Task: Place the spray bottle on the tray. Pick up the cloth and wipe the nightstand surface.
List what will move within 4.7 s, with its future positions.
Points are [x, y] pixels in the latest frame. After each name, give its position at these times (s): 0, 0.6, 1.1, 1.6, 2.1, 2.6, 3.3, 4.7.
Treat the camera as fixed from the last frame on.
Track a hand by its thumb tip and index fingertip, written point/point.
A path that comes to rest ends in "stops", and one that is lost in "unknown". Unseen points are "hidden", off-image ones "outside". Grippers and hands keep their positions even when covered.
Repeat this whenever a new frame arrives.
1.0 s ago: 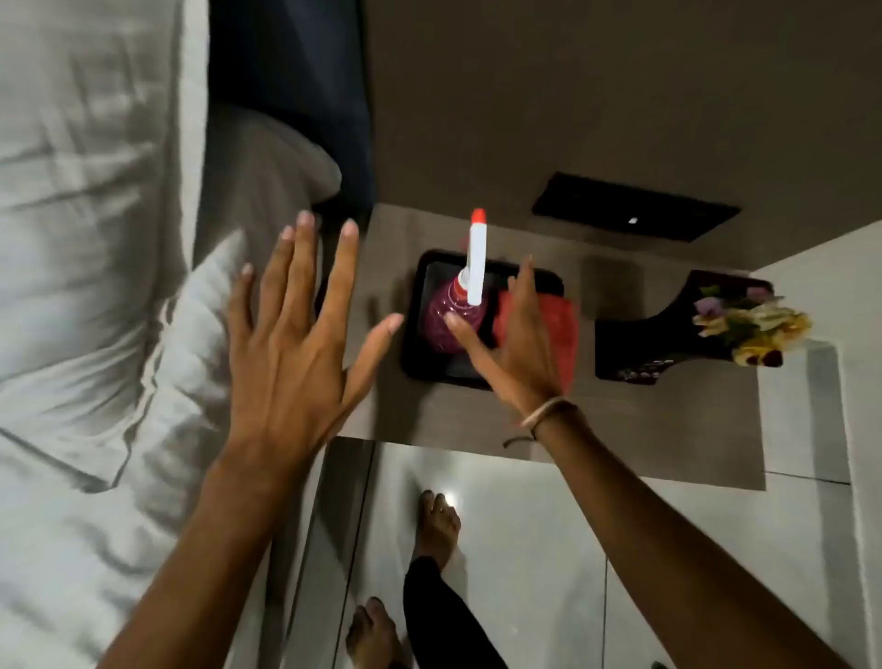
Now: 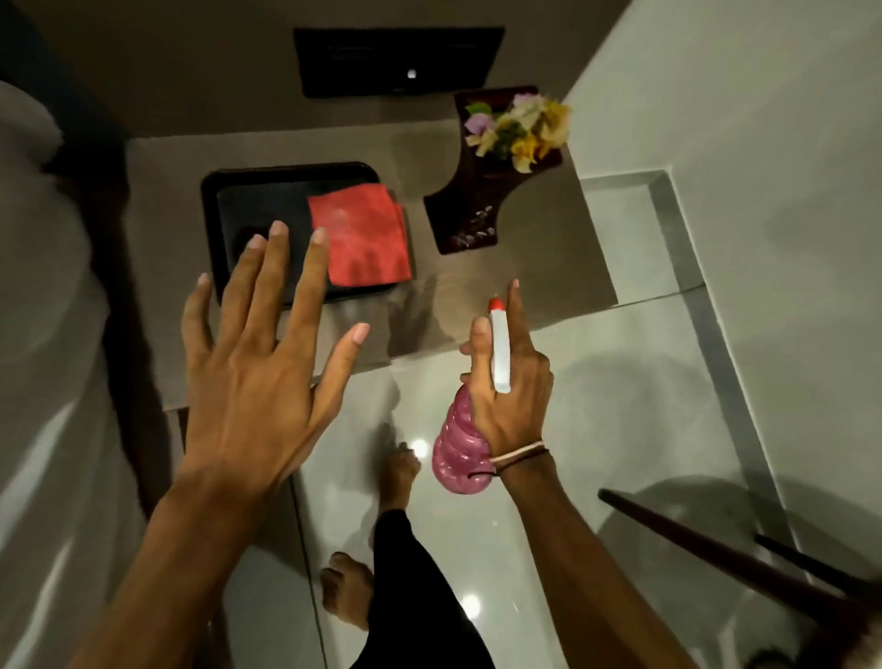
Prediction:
pink spray bottle with white nozzle: [473, 414] [439, 381] [249, 194] [229, 196] [246, 220] stops
red cloth: [361, 234] [361, 234] [361, 234] [361, 234] [361, 234] [357, 224] [436, 300] [527, 254]
left hand: [351, 325]/[304, 235] [321, 284]/[272, 208] [103, 225]/[3, 154] [110, 227]/[37, 171] [264, 325]/[234, 290] [344, 239]/[335, 226] [410, 293]/[415, 267] [538, 121]/[512, 1]
right hand: [486, 318]/[524, 278] [444, 280]/[505, 241] [168, 57]/[264, 7] [120, 81]/[210, 47] [373, 269]/[393, 239] [379, 232]/[389, 234] [436, 300]/[420, 289] [517, 258]/[522, 246]

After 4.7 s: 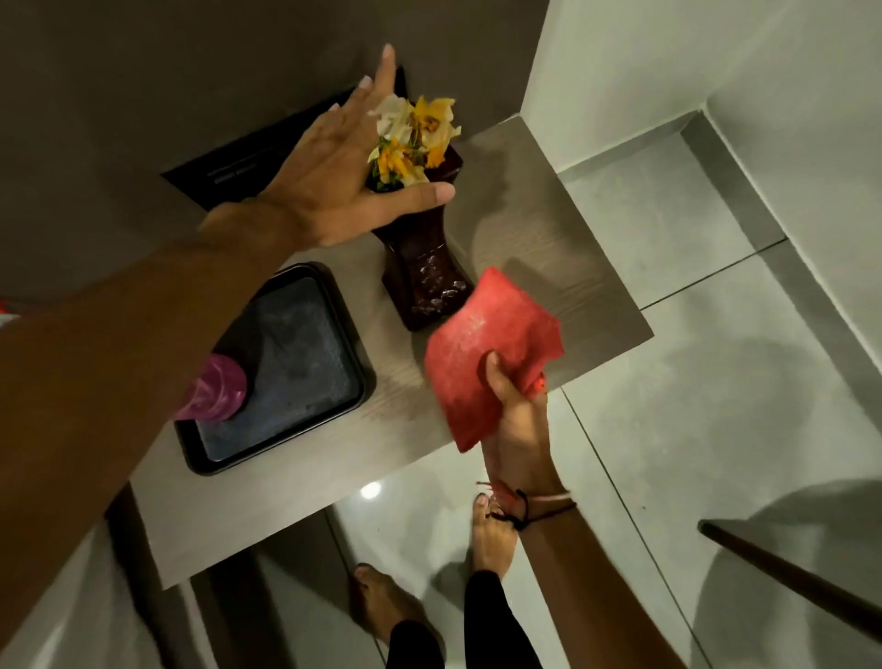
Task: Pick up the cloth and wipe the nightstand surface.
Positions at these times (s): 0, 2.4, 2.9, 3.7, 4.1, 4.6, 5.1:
red cloth: [489, 353] [442, 239] [418, 265] [394, 346] [498, 277] [397, 355] [409, 393]
left hand: [449, 195]/[377, 49] [427, 164]/[398, 51] [431, 171]/[404, 55] [436, 178]/[410, 62] [435, 172]/[410, 59] [449, 220]/[426, 90] [332, 265]/[270, 212]
right hand: [482, 353]/[489, 330] [417, 282]/[468, 236] [393, 297]/[449, 257] [381, 372]/[384, 322] [476, 308]/[524, 273] [411, 367]/[401, 370] [435, 396]/[423, 363]

